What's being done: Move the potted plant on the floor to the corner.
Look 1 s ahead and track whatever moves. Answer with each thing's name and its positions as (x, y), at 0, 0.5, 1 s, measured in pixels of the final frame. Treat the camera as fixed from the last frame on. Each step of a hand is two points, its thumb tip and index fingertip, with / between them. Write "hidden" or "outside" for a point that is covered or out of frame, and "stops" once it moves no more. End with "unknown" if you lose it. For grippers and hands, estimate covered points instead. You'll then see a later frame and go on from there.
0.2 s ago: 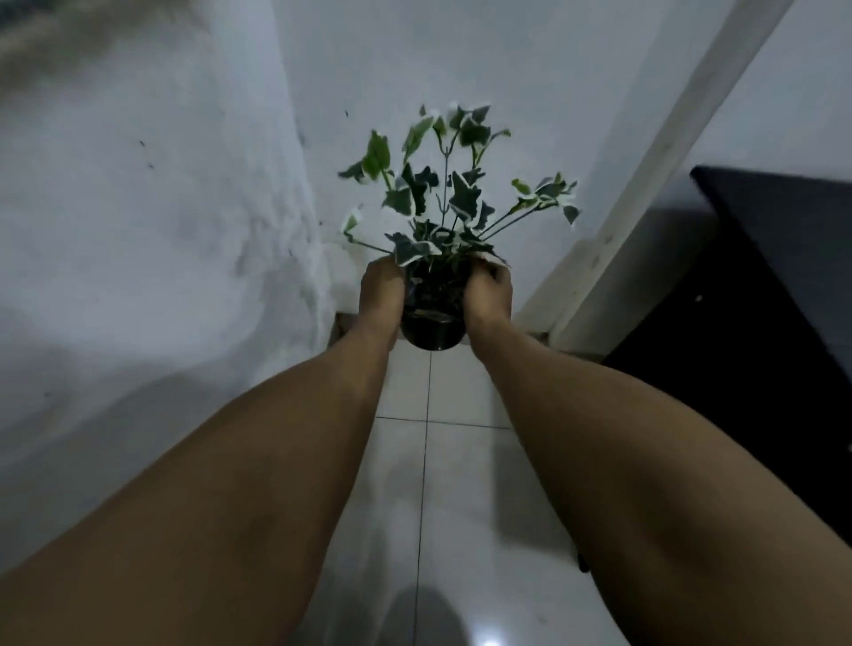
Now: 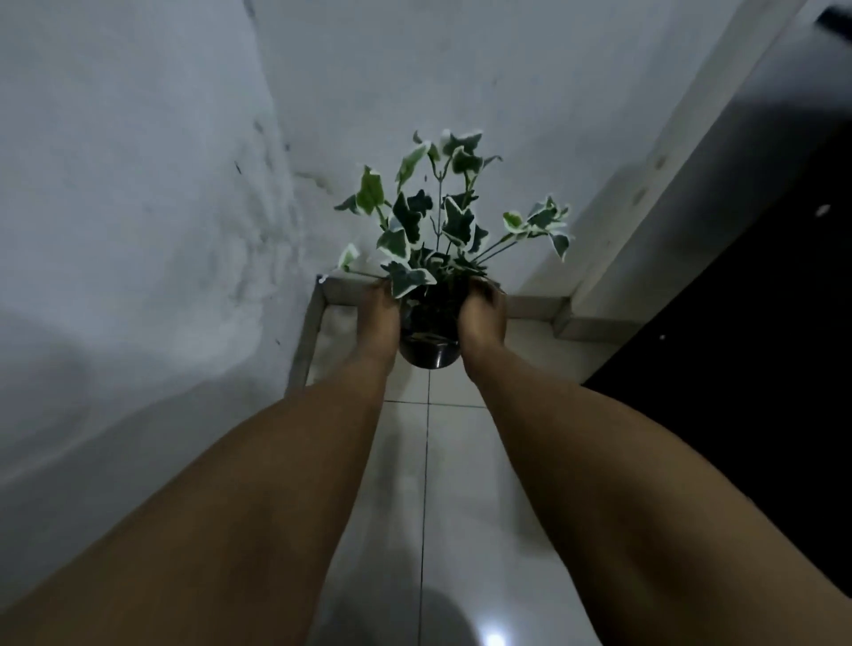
ivy plant in a black pot: (433, 286) (433, 369) (428, 385)
left hand: (403, 283)/(410, 290) (404, 371)/(413, 367) (405, 386)/(412, 382)
right hand: (468, 287)/(465, 284) (458, 377)/(456, 365) (448, 391)/(445, 382)

